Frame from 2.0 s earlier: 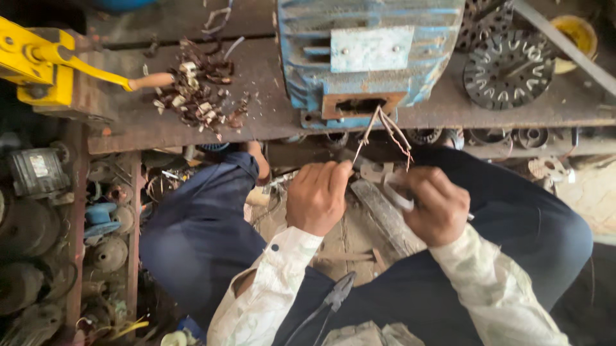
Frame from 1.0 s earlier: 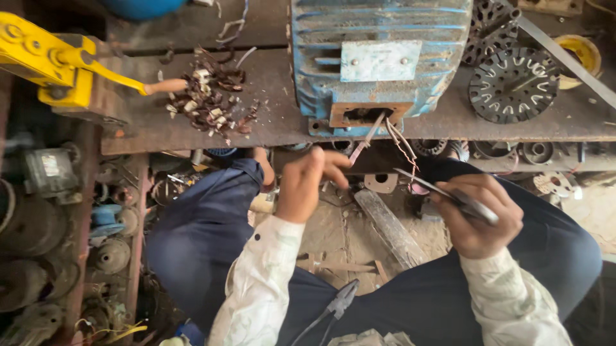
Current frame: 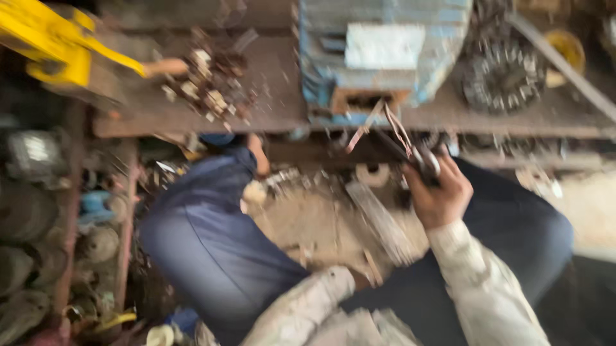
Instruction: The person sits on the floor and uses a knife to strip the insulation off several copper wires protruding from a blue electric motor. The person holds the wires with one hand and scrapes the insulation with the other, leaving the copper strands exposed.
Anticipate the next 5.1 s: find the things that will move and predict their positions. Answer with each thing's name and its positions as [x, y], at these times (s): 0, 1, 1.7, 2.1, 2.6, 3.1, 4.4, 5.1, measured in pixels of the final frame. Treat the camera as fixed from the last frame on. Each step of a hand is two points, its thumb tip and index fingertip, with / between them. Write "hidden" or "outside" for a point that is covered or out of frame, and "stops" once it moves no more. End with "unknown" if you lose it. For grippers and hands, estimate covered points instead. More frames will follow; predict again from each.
metal scissors: [412, 158] [386, 185] [408, 199] [393, 160] [393, 158] [394, 157] [431, 174] [426, 172]
sleeved copper lead wire: [366, 127] [368, 130] [372, 125] [377, 127] stops
left hand: [365, 275]/[363, 268] [327, 148]/[358, 131] [344, 165]/[357, 130] [341, 161]/[364, 137] [339, 166]/[366, 138] [339, 166]/[369, 139] [356, 167]/[356, 151] [368, 160]/[362, 161]
right hand: [408, 166]/[420, 157] [394, 189]/[402, 179] [401, 189]/[409, 181] [399, 171]/[402, 160] [397, 162]/[401, 157] [394, 166]/[398, 157] [435, 179]/[439, 168] [430, 176]/[434, 167]

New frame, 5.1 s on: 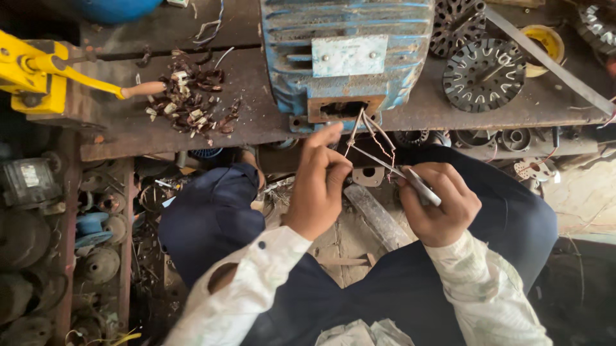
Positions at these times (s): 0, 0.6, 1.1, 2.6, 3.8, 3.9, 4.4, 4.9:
metal scissors: [404, 176] [384, 165] [386, 167] [427, 179] [429, 179] [428, 181] [386, 176] [357, 182]
sleeved copper lead wire: [352, 136] [356, 141] [357, 139] [345, 133] [357, 120] [352, 127] [352, 137] [353, 138]
left hand: [346, 168]/[342, 168] [330, 171]/[342, 173] [330, 171]/[339, 171] [352, 140]/[359, 134] [353, 135]/[356, 129] [351, 142]/[351, 125] [341, 173]/[346, 146] [335, 173]/[348, 146]
right hand: [409, 180]/[411, 171] [388, 169]/[392, 163] [388, 170]/[392, 166] [422, 181]/[429, 175] [422, 180]/[426, 176] [421, 181]/[424, 175] [395, 182]/[393, 170] [378, 186]/[376, 172]

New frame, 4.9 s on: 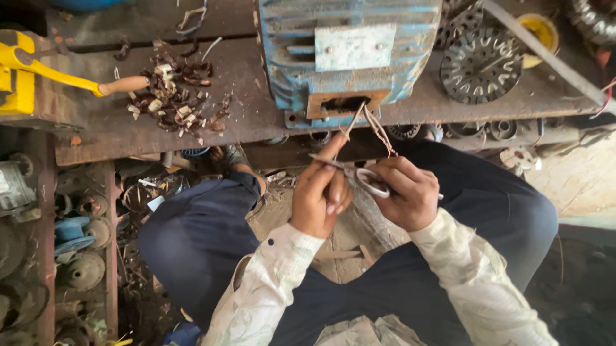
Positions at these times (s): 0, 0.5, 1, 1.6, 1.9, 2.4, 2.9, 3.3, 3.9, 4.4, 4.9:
metal scissors: [356, 174] [366, 176] [382, 167] [363, 183] [379, 163] [375, 164] [383, 183] [380, 159] [362, 170] [353, 169] [353, 171]
sleeved copper lead wire: [350, 127] [350, 132] [351, 130] [349, 133] [350, 135] [349, 136] [344, 130] [346, 128] [344, 128] [339, 126] [338, 124]
left hand: [333, 165]/[346, 136] [330, 170]/[344, 139] [332, 169]/[345, 139] [330, 167]/[345, 135] [330, 171]/[344, 136] [327, 176]/[344, 137] [345, 177]/[328, 133] [315, 157]/[341, 130] [318, 165]/[342, 137] [315, 165]/[331, 132] [329, 168]/[328, 130]
right hand: [378, 177]/[376, 164] [370, 179]/[374, 165] [382, 172]/[386, 166] [380, 190]/[378, 176] [383, 173]/[387, 161] [381, 188]/[380, 173] [387, 188]/[393, 176] [385, 168]/[389, 157] [369, 183]/[373, 164] [370, 183]/[371, 168] [369, 180]/[370, 168]

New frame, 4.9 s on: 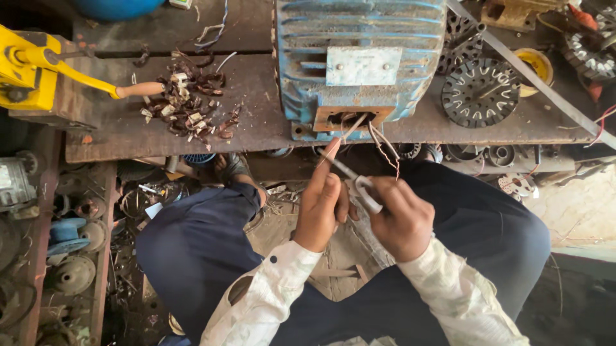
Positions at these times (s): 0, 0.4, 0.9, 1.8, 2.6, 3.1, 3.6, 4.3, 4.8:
metal scissors: [356, 183] [387, 195] [416, 185] [378, 173] [367, 190] [364, 193] [354, 204] [372, 224] [404, 194]
sleeved copper lead wire: [345, 137] [354, 139] [349, 131] [356, 147] [352, 143] [353, 144] [349, 143] [354, 133] [360, 148]
left hand: [334, 179]/[334, 142] [341, 174]/[336, 138] [351, 175]/[345, 140] [326, 170]/[352, 158] [332, 174]/[349, 158] [343, 184]/[347, 155] [349, 196]/[346, 161] [350, 164]/[348, 141] [348, 177]/[337, 159]
right hand: [371, 193]/[373, 181] [391, 197]/[397, 187] [413, 186]/[423, 178] [387, 183]/[389, 172] [369, 194]/[378, 183] [370, 195]/[374, 181] [367, 209]/[370, 194] [380, 225]/[385, 210] [406, 196]/[413, 188]

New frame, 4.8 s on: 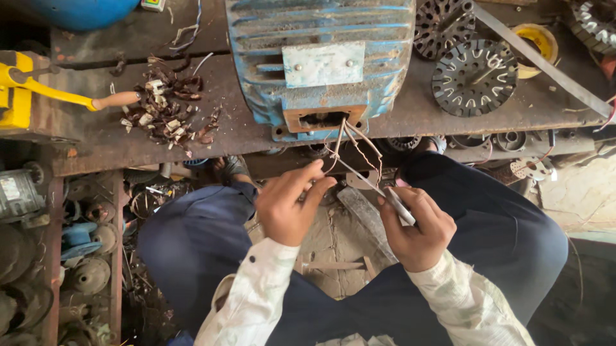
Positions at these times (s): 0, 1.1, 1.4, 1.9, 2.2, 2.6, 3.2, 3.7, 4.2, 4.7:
metal scissors: [385, 195] [343, 191] [352, 191] [363, 190] [372, 175] [360, 196] [369, 191] [378, 191] [354, 190] [352, 193]
sleeved copper lead wire: [336, 150] [327, 152] [330, 153] [331, 153] [331, 152] [333, 153] [327, 151] [319, 148] [333, 152] [332, 149]
left hand: [326, 181]/[313, 162] [310, 185]/[314, 147] [311, 184]/[314, 145] [310, 182]/[309, 139] [311, 186]/[311, 142] [318, 187]/[306, 141] [321, 192]/[310, 149] [316, 188]/[304, 176] [307, 177]/[316, 183] [306, 177]/[312, 180]
right hand: [387, 197]/[393, 189] [351, 195]/[355, 185] [347, 196]/[357, 189] [357, 195]/[360, 185] [362, 187]/[372, 188] [359, 196]/[365, 186] [370, 196]/[372, 185] [371, 199]/[378, 189] [369, 194]/[368, 184] [353, 195]/[361, 190]

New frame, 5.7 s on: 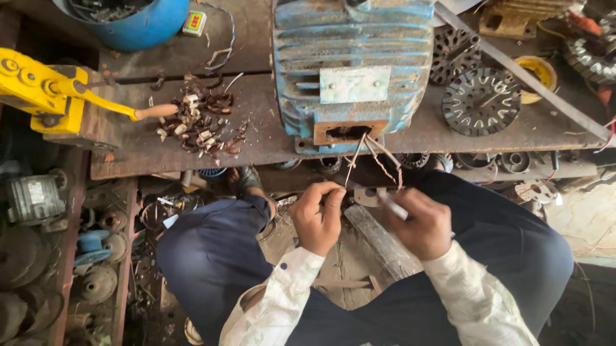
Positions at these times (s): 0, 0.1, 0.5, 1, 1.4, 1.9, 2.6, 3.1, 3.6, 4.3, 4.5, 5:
metal scissors: [383, 200] [387, 186] [373, 199] [368, 195] [373, 203] [399, 207] [366, 184] [359, 194] [355, 198] [355, 197] [354, 198] [421, 197]
sleeved copper lead wire: [353, 161] [352, 157] [347, 159] [344, 162] [347, 156] [342, 150] [341, 150] [348, 157] [348, 163] [343, 158] stops
left hand: [340, 187]/[336, 187] [338, 188]/[336, 189] [330, 188]/[329, 188] [325, 186]/[329, 185] [335, 191]/[338, 188] [334, 177]/[329, 172] [324, 173]/[313, 157] [332, 182]/[321, 181] [329, 182]/[320, 190] [325, 182]/[315, 191] [327, 186]/[318, 195] [335, 193]/[324, 170]
right hand: [380, 201]/[386, 196] [381, 198]/[388, 190] [369, 206]/[379, 201] [370, 205]/[376, 195] [380, 207]/[385, 200] [393, 209]/[399, 198] [373, 193]/[375, 179] [370, 197]/[370, 184] [363, 202]/[365, 191] [366, 203]/[367, 193] [366, 210]/[369, 196] [415, 200]/[417, 192]

